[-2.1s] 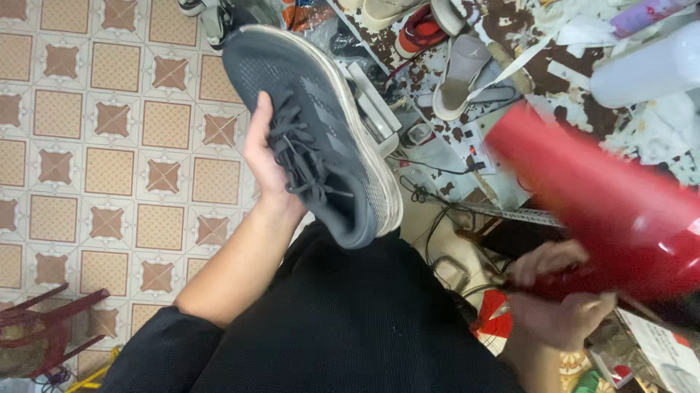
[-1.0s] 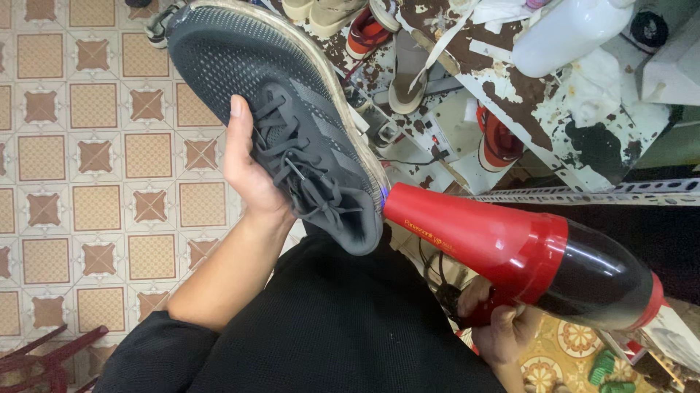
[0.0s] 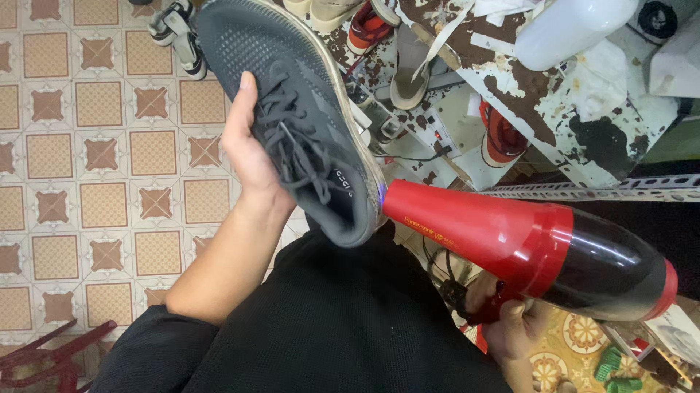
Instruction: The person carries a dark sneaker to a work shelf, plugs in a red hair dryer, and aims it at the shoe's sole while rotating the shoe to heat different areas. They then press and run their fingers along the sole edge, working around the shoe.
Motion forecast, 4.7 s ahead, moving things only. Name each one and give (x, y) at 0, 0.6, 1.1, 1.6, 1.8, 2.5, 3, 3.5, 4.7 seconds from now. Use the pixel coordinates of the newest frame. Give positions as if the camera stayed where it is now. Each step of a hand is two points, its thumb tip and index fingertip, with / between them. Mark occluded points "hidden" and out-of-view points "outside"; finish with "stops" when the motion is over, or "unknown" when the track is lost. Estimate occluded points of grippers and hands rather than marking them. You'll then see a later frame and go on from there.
dark gray sneaker with white sole: (295, 118) (298, 123) (298, 121) (300, 122) (298, 123) (296, 122) (294, 119) (295, 120) (276, 111)
red and black hair dryer: (536, 251) (536, 257) (545, 265) (544, 270) (542, 267) (535, 261) (536, 262) (537, 261) (530, 271)
left hand: (242, 79)/(290, 75) (245, 80)/(293, 79) (241, 81)/(292, 74) (239, 86)/(293, 77) (240, 93)/(296, 83) (246, 104)/(289, 88) (242, 103)/(286, 87) (244, 107)/(289, 93) (208, 97)/(259, 77)
right hand: (516, 307)/(509, 277) (518, 314)/(510, 284) (524, 319)/(511, 289) (524, 320)/(498, 296) (524, 320)/(500, 294) (518, 318)/(506, 292) (501, 332)/(493, 299) (510, 326)/(504, 294) (501, 308)/(501, 274)

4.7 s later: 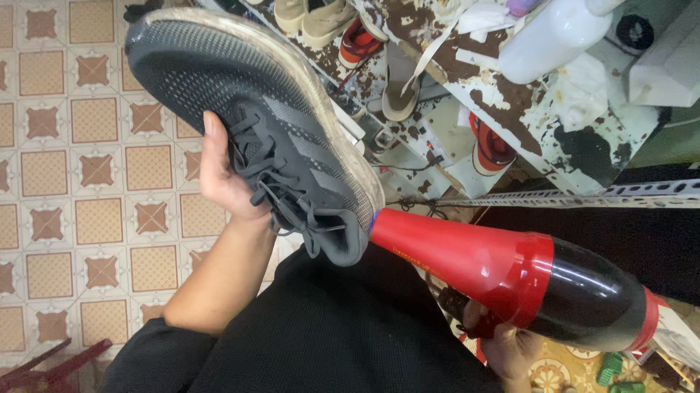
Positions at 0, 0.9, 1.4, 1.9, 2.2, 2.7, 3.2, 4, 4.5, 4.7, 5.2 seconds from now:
dark gray sneaker with white sole: (268, 131) (265, 208) (269, 220) (301, 212) (347, 209) (401, 198) (395, 193) (387, 179) (382, 179) (385, 179) (390, 187)
red and black hair dryer: (521, 279) outside (464, 29) stops
left hand: (201, 120)/(251, 99) (209, 168)/(255, 168) (226, 179)/(264, 176) (259, 168)/(298, 175) (305, 163)/(340, 168) (412, 294)/(397, 261) (400, 259)/(392, 259) (394, 240)/(388, 238) (396, 243)/(388, 240) (397, 244)/(391, 237) (415, 278)/(402, 226)
right hand: (494, 317)/(494, 283) (394, 19)/outside outside (377, 175)/(371, 161) (397, 237)/(369, 223) (441, 234)/(406, 222) (437, 232)/(406, 213) (426, 235)/(425, 193) (413, 242)/(430, 198) (414, 242)/(428, 202) (436, 248)/(433, 197)

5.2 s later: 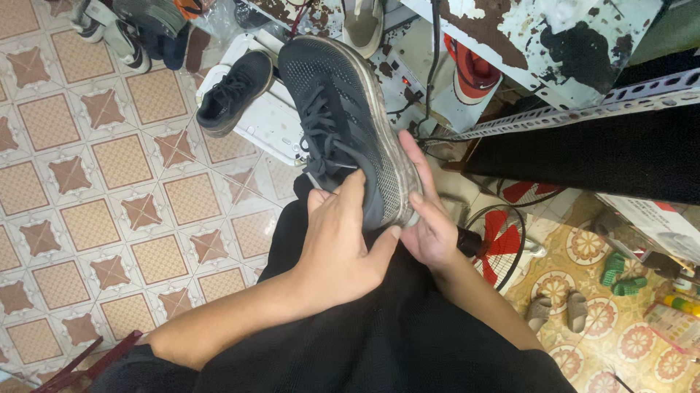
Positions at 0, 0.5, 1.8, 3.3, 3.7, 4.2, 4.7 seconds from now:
dark gray sneaker with white sole: (348, 133) (358, 116) (384, 105) (393, 146) (393, 177) (371, 226) (381, 239)
left hand: (391, 231)/(367, 176) (403, 226)/(381, 181) (403, 228)/(384, 192) (388, 252)/(364, 233) (379, 332)/(369, 272) (379, 159)/(390, 91) (389, 167)/(404, 107)
right hand: (411, 194)/(403, 135) (419, 202)/(421, 137) (415, 216)/(443, 150) (451, 175)/(429, 147) (454, 161)/(407, 140) (442, 209)/(423, 125) (387, 183)/(433, 113)

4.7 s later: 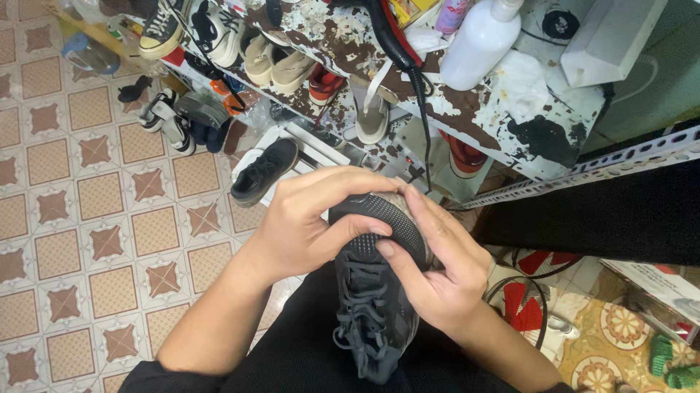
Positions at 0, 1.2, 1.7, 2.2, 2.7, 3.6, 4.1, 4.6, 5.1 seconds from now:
dark gray sneaker with white sole: (378, 278) (384, 290) (384, 289) (394, 292) (399, 296) (386, 292) (385, 292) (386, 295) (394, 300)
left hand: (383, 224)/(390, 183) (389, 241)/(389, 216) (386, 240)/(388, 215) (390, 237)/(389, 215) (395, 237)/(398, 210) (383, 231)/(379, 209) (376, 231)/(371, 209) (375, 234)/(370, 215) (388, 243)/(391, 220)
right hand: (384, 238)/(413, 187) (399, 236)/(409, 213) (405, 237)/(410, 207) (401, 243)/(432, 206) (412, 237)/(431, 215) (414, 256)/(393, 223) (408, 280)/(415, 215) (400, 263)/(417, 227) (394, 251)/(416, 220)

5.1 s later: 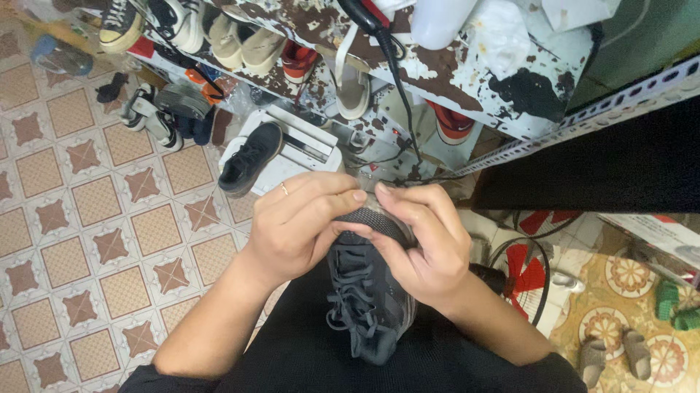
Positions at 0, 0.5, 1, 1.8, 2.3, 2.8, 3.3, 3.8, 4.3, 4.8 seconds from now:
left hand: (358, 219)/(356, 194) (357, 222)/(343, 192) (354, 214)/(351, 184) (363, 217)/(357, 186) (358, 219)/(357, 192) (361, 219)/(365, 185) (362, 213)/(375, 190) (377, 204)/(356, 185) (369, 218)/(380, 183) (364, 223)/(367, 200)
right hand: (368, 227)/(386, 190) (373, 222)/(385, 198) (377, 218)/(381, 200) (378, 218)/(382, 196) (378, 223)/(404, 176) (382, 222)/(391, 203) (387, 217)/(391, 194) (390, 210)/(405, 187) (390, 216)/(404, 197) (385, 218)/(388, 196)

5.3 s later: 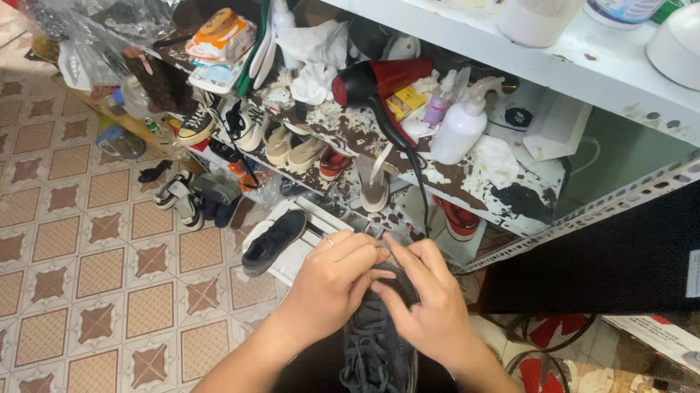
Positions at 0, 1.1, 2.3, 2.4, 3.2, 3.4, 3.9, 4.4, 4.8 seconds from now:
dark gray sneaker with white sole: (378, 325) (274, 332) (279, 219) (273, 215) (232, 208) (246, 199) (246, 183) (240, 182) (240, 186)
red and black hair dryer: (377, 85) (377, 85) (369, 95) (373, 87) (433, 154) (467, 194) (430, 233) (424, 242) (424, 247)
left hand: (383, 274)/(382, 258) (224, 276)/(220, 258) (245, 284)/(253, 297) (244, 283)/(253, 296) (229, 274)/(251, 268) (237, 267)/(256, 265) (238, 250)/(254, 253) (229, 245)/(242, 253) (227, 247)/(241, 255)
right hand: (380, 282)/(390, 235) (330, 365)/(322, 329) (365, 137)/(377, 113) (360, 126)/(377, 99) (412, 191)/(427, 173) (474, 224)/(441, 245) (420, 280)/(415, 258) (414, 289)/(409, 271) (415, 297)/(410, 278)

